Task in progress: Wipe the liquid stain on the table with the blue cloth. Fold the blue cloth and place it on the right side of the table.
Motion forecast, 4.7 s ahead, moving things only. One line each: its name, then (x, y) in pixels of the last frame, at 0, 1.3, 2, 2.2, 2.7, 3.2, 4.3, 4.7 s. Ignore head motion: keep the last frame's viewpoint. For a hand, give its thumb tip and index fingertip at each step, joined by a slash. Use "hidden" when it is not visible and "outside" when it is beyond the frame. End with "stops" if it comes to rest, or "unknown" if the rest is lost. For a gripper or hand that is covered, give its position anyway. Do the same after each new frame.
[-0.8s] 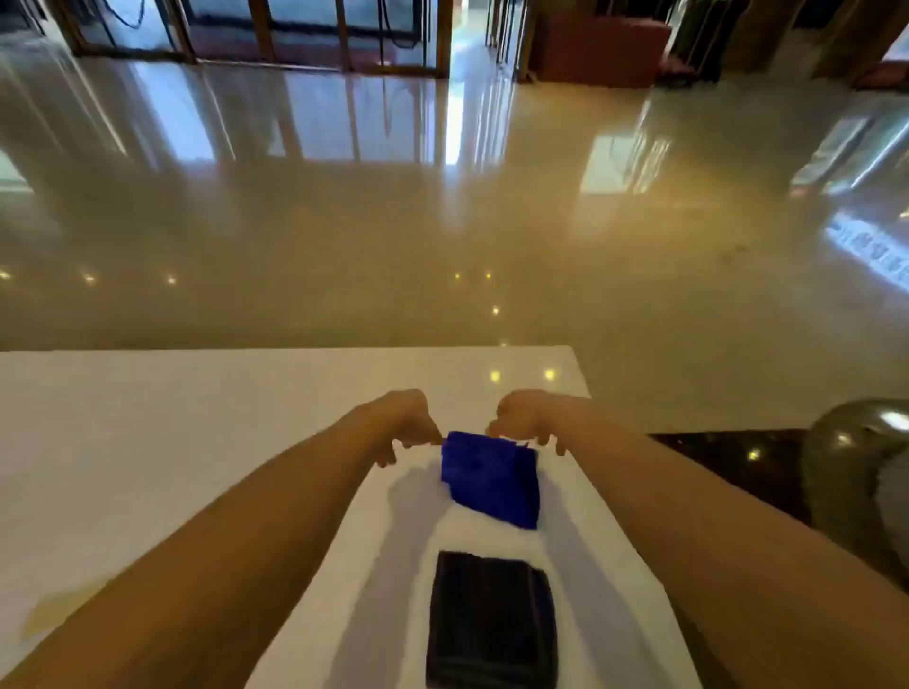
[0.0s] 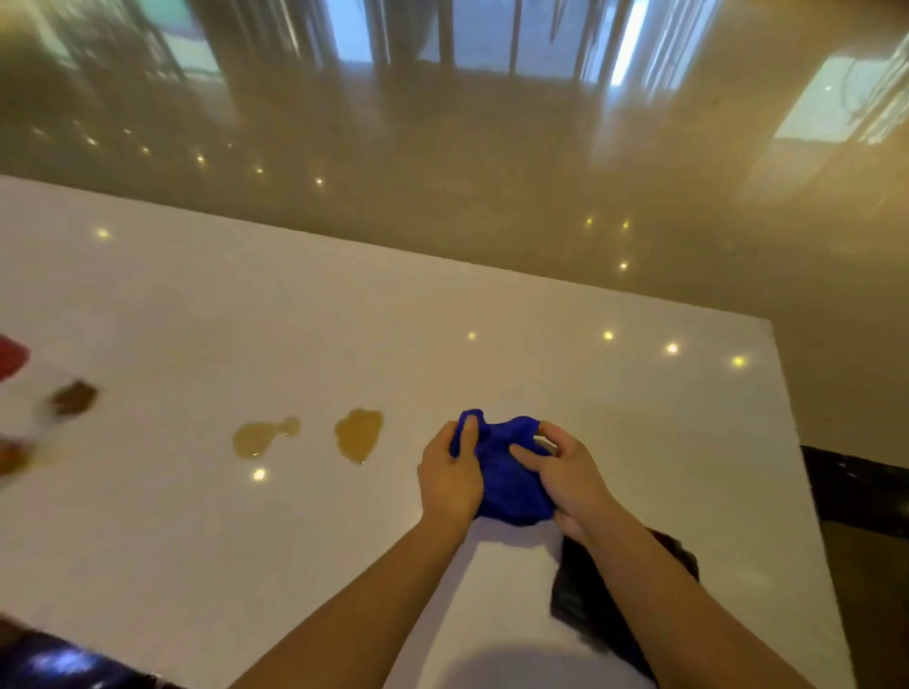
blue cloth: (504, 469) (415, 424) (335, 412) (225, 445) (312, 406) (338, 468) (353, 513) (598, 438)
left hand: (468, 422)/(483, 437) (234, 562)/(189, 543) (244, 559)/(195, 539) (238, 560)/(191, 541) (234, 569)/(191, 549) (234, 563)/(189, 546) (316, 493)/(320, 478) (573, 417)/(567, 401)
right hand: (512, 451)/(513, 428) (381, 435)/(385, 411) (289, 413)/(297, 389) (165, 471)/(163, 448) (258, 436)/(257, 403) (281, 505)/(269, 465) (347, 502)/(344, 488) (653, 421)/(665, 399)

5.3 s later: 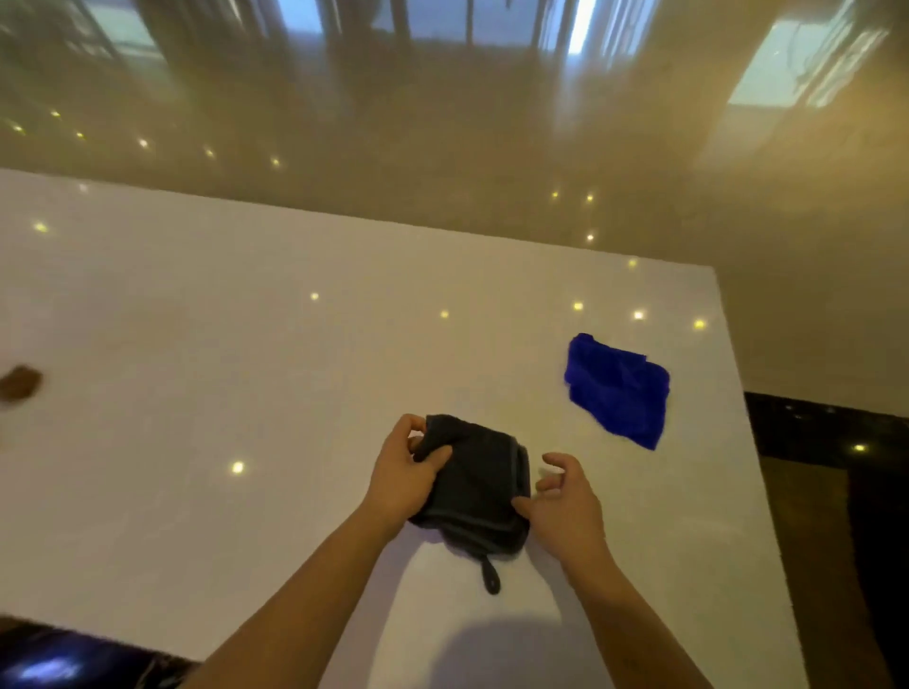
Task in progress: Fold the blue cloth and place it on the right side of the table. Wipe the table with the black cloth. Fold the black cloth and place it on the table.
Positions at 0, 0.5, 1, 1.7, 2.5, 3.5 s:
black cloth: (473, 483) (376, 322) (300, 337) (224, 425) (365, 414) (564, 508)
left hand: (449, 447)/(440, 440) (185, 523)/(128, 512) (171, 513)/(123, 501) (204, 517)/(123, 505) (186, 517)/(116, 508) (533, 505)/(534, 496)
right hand: (511, 500)/(535, 460) (315, 311)/(345, 277) (240, 351)/(248, 311) (162, 434)/(166, 394) (310, 410)/(336, 371) (596, 508)/(604, 488)

